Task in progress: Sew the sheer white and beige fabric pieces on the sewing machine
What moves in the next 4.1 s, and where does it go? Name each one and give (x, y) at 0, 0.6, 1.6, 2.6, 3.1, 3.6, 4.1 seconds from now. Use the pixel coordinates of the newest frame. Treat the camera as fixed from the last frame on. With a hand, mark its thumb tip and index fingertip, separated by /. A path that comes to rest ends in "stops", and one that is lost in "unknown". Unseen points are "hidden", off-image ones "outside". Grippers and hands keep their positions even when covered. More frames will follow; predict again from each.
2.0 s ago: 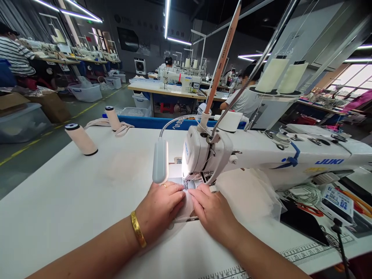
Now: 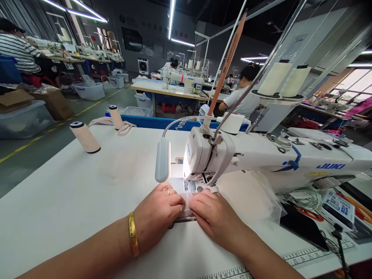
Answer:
sheer white and beige fabric piece: (186, 200) (185, 197) (184, 191) (193, 192) (189, 192) (187, 191) (185, 186)
left hand: (175, 206)/(182, 216) (178, 203)/(185, 210) (177, 192)/(179, 201) (183, 201)/(186, 206) (182, 203)/(190, 206) (180, 205)/(188, 209) (180, 196)/(185, 201)
right hand: (199, 208)/(195, 216) (198, 203)/(190, 210) (197, 197)/(186, 196) (210, 197)/(204, 203) (203, 209)/(194, 214) (203, 208)/(190, 209) (203, 203)/(188, 201)

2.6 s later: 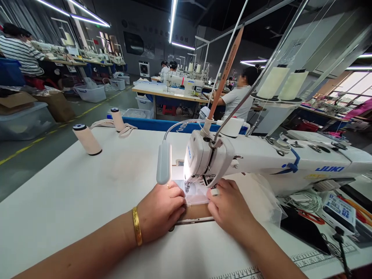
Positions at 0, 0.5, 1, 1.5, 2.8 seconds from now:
sheer white and beige fabric piece: (194, 194) (190, 194) (188, 193) (186, 188) (174, 183)
left hand: (184, 203)/(187, 208) (183, 205)/(191, 208) (181, 207)/(189, 211) (181, 198)/(186, 204) (176, 167)/(171, 165)
right hand: (211, 200)/(204, 205) (203, 211)/(195, 216) (204, 210)/(191, 211) (204, 205)/(189, 203) (201, 204)/(186, 200)

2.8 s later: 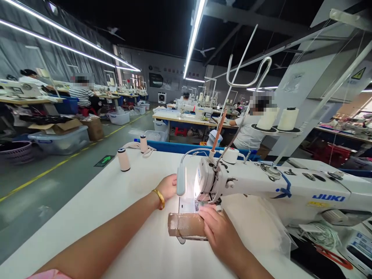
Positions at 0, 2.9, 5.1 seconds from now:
sheer white and beige fabric piece: (187, 198) (144, 185) hidden
left hand: (189, 184)/(185, 183) (134, 170)/(134, 168) unknown
right hand: (210, 220)/(197, 214) (160, 175)/(163, 168) (242, 217)/(244, 220)

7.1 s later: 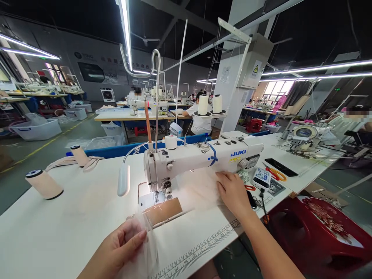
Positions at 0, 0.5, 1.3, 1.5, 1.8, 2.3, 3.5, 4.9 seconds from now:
sheer white and beige fabric piece: (159, 242) (152, 252) (151, 246) (153, 231) (153, 229) (155, 231) (155, 232) (162, 220)
right hand: (221, 180)/(214, 174) (156, 241)/(146, 215) (149, 243)/(153, 232) (150, 224)/(157, 219) (151, 216)/(154, 216) (152, 217)/(157, 219) (157, 218)/(158, 222) (166, 207)/(160, 213)

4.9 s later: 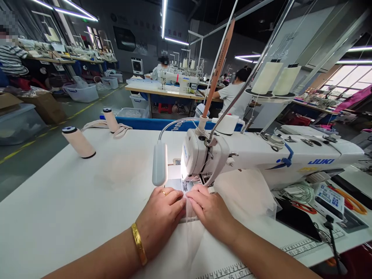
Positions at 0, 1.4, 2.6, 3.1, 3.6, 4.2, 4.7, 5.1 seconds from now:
sheer white and beige fabric piece: (191, 213) (187, 206) (187, 203) (186, 198) (187, 201) (186, 197) (186, 198) (185, 193)
left hand: (182, 203)/(187, 207) (174, 208)/(181, 206) (176, 202)/(185, 207) (176, 200)/(185, 204) (177, 205)/(187, 210) (176, 200)/(184, 206) (178, 204)/(183, 212) (176, 197)/(181, 205)
right hand: (194, 198)/(186, 202) (198, 202)/(191, 206) (197, 208)/(199, 216) (196, 202)/(191, 209) (196, 210)/(194, 217) (197, 206)/(193, 212) (195, 205)/(191, 211) (196, 200)/(191, 206)

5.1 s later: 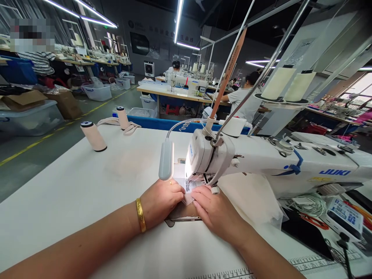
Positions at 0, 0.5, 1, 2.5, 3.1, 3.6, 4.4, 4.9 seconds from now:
sheer white and beige fabric piece: (188, 192) (188, 189) (187, 194) (189, 196) (189, 189) (189, 184) (170, 202) (176, 210)
left hand: (179, 194)/(183, 203) (178, 190)/(180, 197) (184, 211)/(180, 212) (183, 205)/(188, 213) (179, 200)/(187, 205) (182, 190)/(186, 193) (173, 192)/(174, 193) (168, 198)/(165, 200)
right hand: (199, 199)/(193, 205) (197, 199)/(188, 195) (197, 208)/(189, 210) (200, 207)/(191, 210) (206, 203)/(193, 203) (205, 196)/(191, 190) (178, 224)/(166, 206) (190, 221)/(182, 226)

